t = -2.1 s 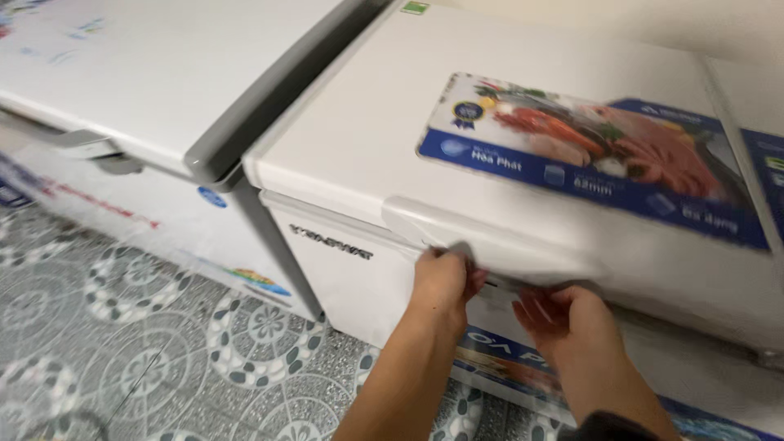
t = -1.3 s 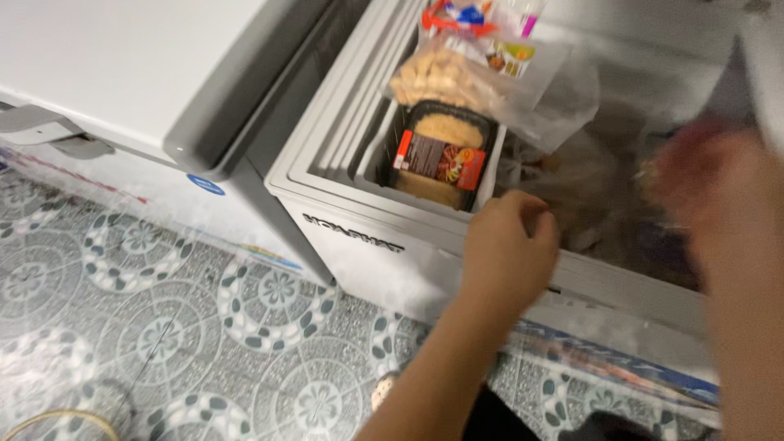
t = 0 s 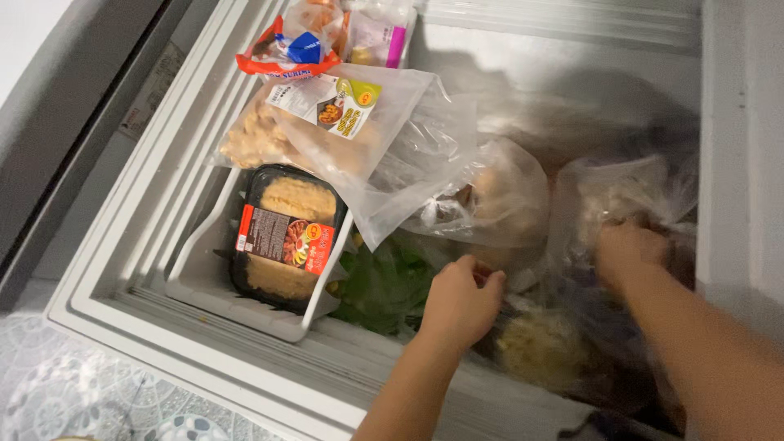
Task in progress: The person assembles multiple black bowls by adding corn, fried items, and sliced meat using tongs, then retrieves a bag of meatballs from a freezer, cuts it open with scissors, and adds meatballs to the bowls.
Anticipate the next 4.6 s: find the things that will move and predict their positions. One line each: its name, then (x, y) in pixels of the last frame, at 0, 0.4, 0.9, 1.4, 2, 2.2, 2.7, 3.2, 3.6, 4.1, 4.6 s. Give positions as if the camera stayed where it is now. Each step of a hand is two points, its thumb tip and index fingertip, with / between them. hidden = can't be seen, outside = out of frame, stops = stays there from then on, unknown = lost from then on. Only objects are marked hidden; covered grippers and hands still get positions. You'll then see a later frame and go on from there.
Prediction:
blue and clear bag of meatballs: hidden hidden hidden (583, 178) (590, 180) (586, 190) (566, 203) (578, 193) (566, 209) (577, 220) (551, 222)
knotted clear plastic bag of food: (631, 202) (616, 204) (607, 199) (627, 201) (651, 204) stops
left hand: (500, 276)/(487, 278) (479, 271)/(465, 274) (482, 259)/(471, 265) (480, 260)/(469, 266) (502, 278)/(490, 283) (507, 273)/(495, 277) (525, 270)/(513, 275) (509, 250)/(499, 256) (498, 250)/(490, 255) (494, 256)/(485, 258) (461, 280)/(453, 283)
right hand: (604, 251)/(606, 225) (580, 268)/(576, 261) (583, 233)/(585, 233) (577, 221)/(584, 220) (579, 213)/(592, 210) (572, 210)/(585, 207) (556, 224)/(560, 181) (561, 231)/(563, 186) (570, 242)/(563, 177) (575, 203)/(572, 198) (520, 263)/(512, 242)

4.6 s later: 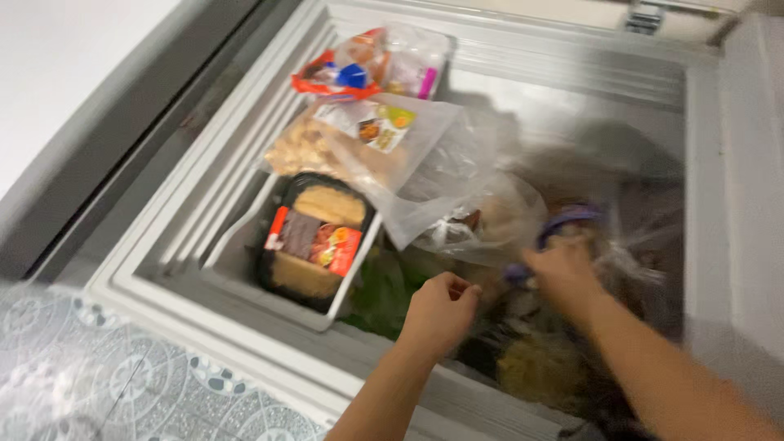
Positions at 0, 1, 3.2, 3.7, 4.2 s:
white chest freezer lid: (637, 5) (637, 5) hidden hidden outside
blue and clear bag of meatballs: (557, 243) (516, 158) (281, 39) (146, 308) outside
left hand: (476, 288)/(466, 293) (538, 212)/(481, 161) outside (17, 256)/(35, 235) outside
right hand: (528, 279)/(522, 259) (534, 188)/(519, 175) unknown

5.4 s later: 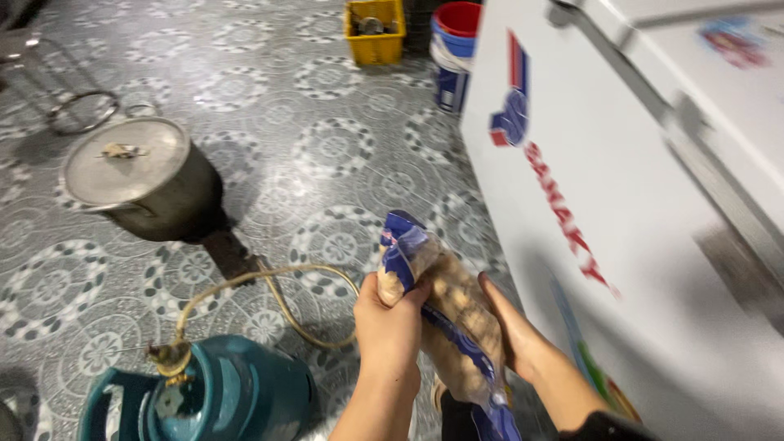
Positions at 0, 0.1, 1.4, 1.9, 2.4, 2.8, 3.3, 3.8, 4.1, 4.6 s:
blue and clear bag of meatballs: (451, 321) (446, 289) outside outside outside outside outside outside outside outside
left hand: (424, 285)/(413, 274) (419, 253)/(409, 243) outside/(248, 7) outside outside outside outside outside outside outside
right hand: (484, 276)/(452, 298) (475, 249)/(445, 274) outside outside outside outside outside outside outside outside

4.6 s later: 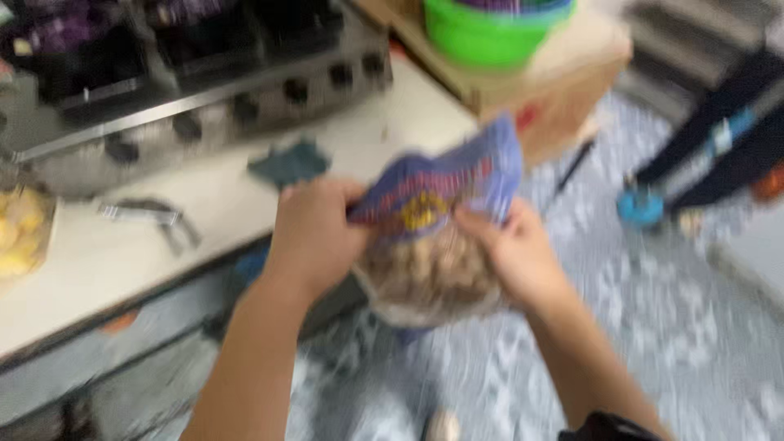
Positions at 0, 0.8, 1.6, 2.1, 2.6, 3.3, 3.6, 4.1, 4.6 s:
blue and clear bag of meatballs: (435, 235) (368, 68) (320, 76) (315, 82) (320, 39) hidden hidden hidden hidden
left hand: (398, 224)/(376, 213) (347, 24)/(326, 11) (276, 50)/(276, 59) (253, 62)/(257, 74) (249, 106)/(243, 114) outside outside outside outside
right hand: (460, 211)/(452, 202) (369, 37)/(367, 25) (329, 26)/(327, 26) (335, 21)/(337, 24) (286, 67)/(276, 34) outside outside outside outside

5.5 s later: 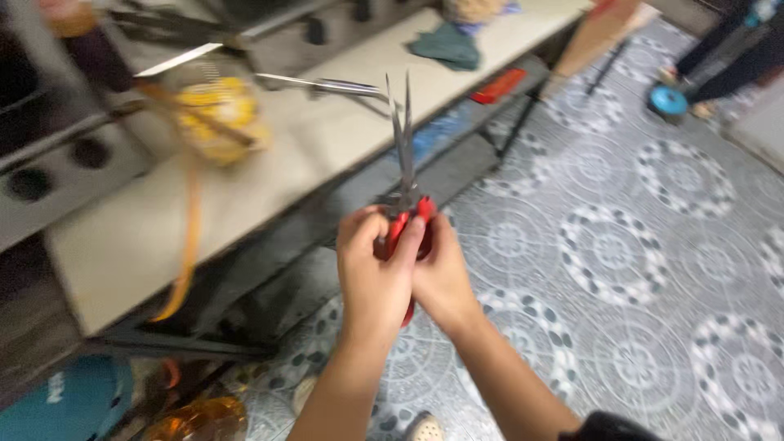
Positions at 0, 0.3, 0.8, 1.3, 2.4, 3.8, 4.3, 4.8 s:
blue and clear bag of meatballs: (478, 10) (478, 10) (478, 10) (478, 10) outside outside outside outside
red-handled scissors: (409, 208) (556, 170) (624, 55) (533, 9) outside outside outside outside
left hand: (414, 222)/(394, 241) (557, 169)/(542, 183) outside/(567, 13) outside outside outside outside outside
right hand: (386, 246)/(404, 223) (525, 198)/(546, 181) (611, 50)/(605, 60) outside/(507, 22) outside outside outside outside

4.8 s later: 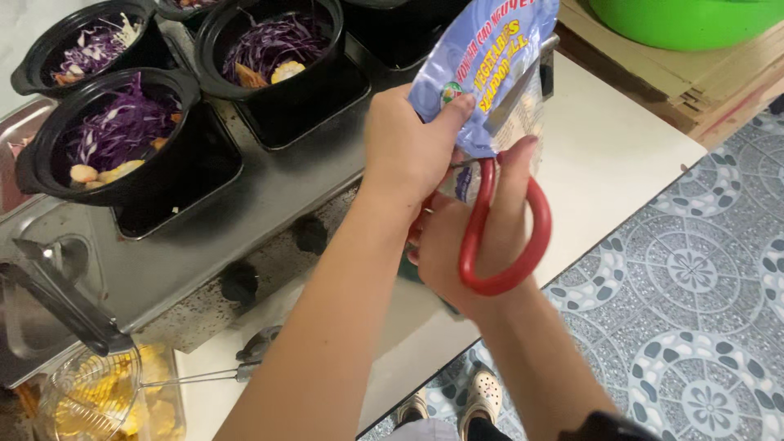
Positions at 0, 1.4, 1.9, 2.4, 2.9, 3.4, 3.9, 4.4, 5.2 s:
blue and clear bag of meatballs: (500, 92) (486, 86) (478, 97) (479, 87) (476, 86) (481, 85) (490, 84) (483, 89) (461, 110)
red-handled scissors: (483, 181) (460, 202) (462, 199) (459, 210) (469, 197) (489, 177) (487, 181) (473, 185) (468, 204)
left hand: (469, 98)/(466, 108) (446, 99)/(447, 106) (439, 104)/(437, 109) (443, 99)/(444, 105) (447, 111)/(445, 126) (453, 108)/(454, 119) (445, 96)/(448, 109) (435, 104)/(437, 121) (400, 111)/(405, 113)
right hand: (530, 142)/(411, 206) (554, 165)/(393, 217) (554, 161)/(410, 193) (545, 175)/(424, 231) (542, 147)/(420, 173) (562, 136)/(405, 158) (551, 130)/(394, 175) (561, 141)/(408, 163) (466, 172)/(386, 231)

